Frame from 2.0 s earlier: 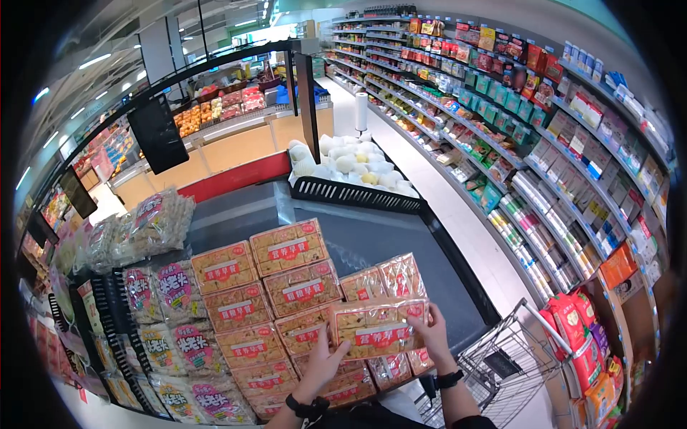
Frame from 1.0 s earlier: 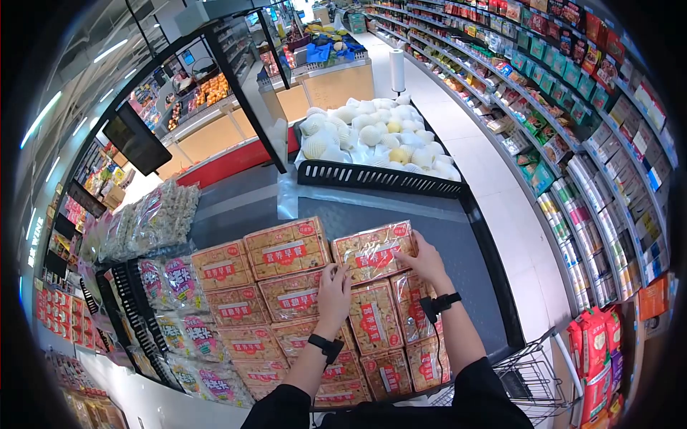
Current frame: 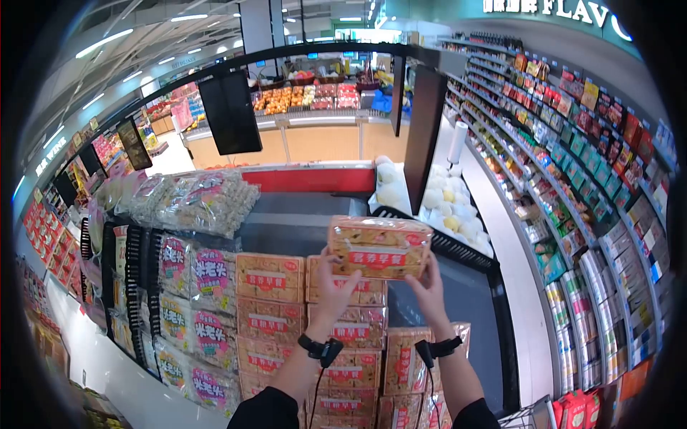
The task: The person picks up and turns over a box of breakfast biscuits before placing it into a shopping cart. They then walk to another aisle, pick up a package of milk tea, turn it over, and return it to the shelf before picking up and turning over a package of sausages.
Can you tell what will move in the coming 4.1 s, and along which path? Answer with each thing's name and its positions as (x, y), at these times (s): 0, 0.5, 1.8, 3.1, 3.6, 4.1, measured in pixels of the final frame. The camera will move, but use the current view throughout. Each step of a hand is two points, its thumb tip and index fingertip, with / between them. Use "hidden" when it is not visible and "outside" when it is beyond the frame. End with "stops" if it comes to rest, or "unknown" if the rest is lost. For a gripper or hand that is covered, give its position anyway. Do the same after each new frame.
orange box of breakfast biscuits: (379, 249) (307, 232) stops
left hand: (359, 274)/(341, 261) (288, 250)/(279, 245) (293, 379)/(284, 357) outside outside outside
right hand: (407, 276)/(426, 249) (329, 251)/(343, 234) (431, 398)/(442, 387) outside outside outside

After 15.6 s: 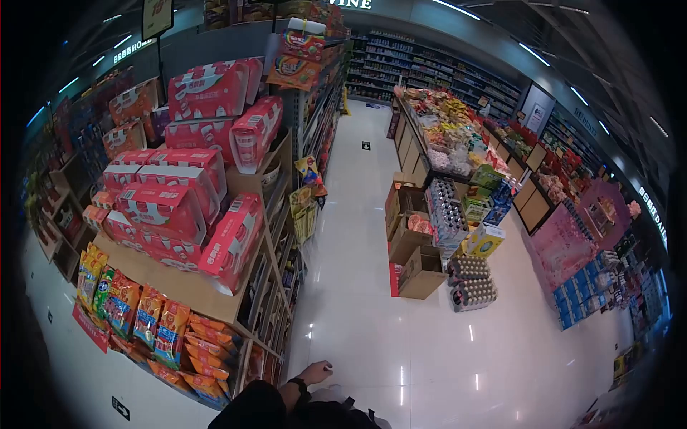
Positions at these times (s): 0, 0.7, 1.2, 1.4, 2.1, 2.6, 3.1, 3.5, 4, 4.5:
pink three-cup milk tea pack: (233, 241) (234, 240) (296, 264) (350, 291) (379, 306) (412, 306) (424, 309) (414, 308) (402, 327) (402, 324)

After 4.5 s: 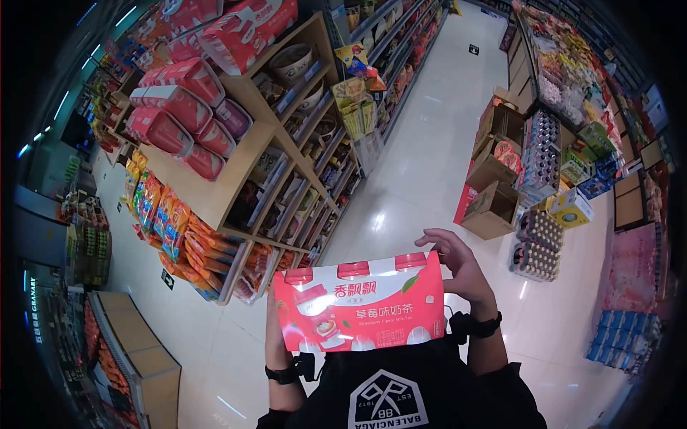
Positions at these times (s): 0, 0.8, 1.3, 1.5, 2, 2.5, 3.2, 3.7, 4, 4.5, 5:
pink three-cup milk tea pack: (360, 305) (374, 261) (413, 236) (424, 218) (398, 216) (328, 153) (231, 169) (229, 135) stops
left hand: (286, 291)/(290, 280) (300, 284)/(298, 257) (392, 264)/(364, 234) (390, 262)/(384, 247) (393, 244)/(358, 213) (304, 180)/(272, 155) (223, 193)/(197, 198) (322, 123)/(301, 118) (419, 131)/(413, 123) (424, 134)/(416, 137) (469, 100)/(466, 102)
right hand: (425, 286)/(423, 232) (442, 257)/(427, 230) (449, 230)/(446, 189) (463, 201)/(475, 171) (433, 223)/(429, 205) (384, 158)/(383, 140) (351, 132)/(347, 122) (422, 102)/(415, 95) (501, 143)/(502, 142) (506, 295)/(499, 302) (533, 256)/(527, 263)

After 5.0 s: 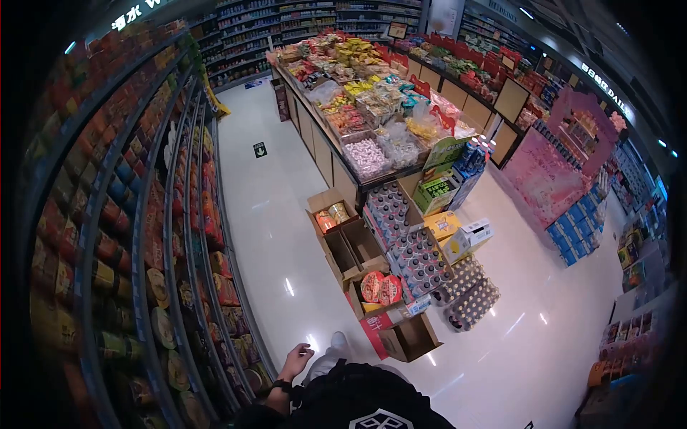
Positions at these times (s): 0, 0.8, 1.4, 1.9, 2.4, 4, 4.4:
left hand: (312, 353)/(309, 347) (289, 379)/(289, 382) (258, 355)/(256, 358) (303, 383)/(306, 385) unknown
right hand: (483, 411)/(481, 411) (277, 275)/(273, 273) (244, 268)/(240, 264) (231, 303)/(225, 301) unknown

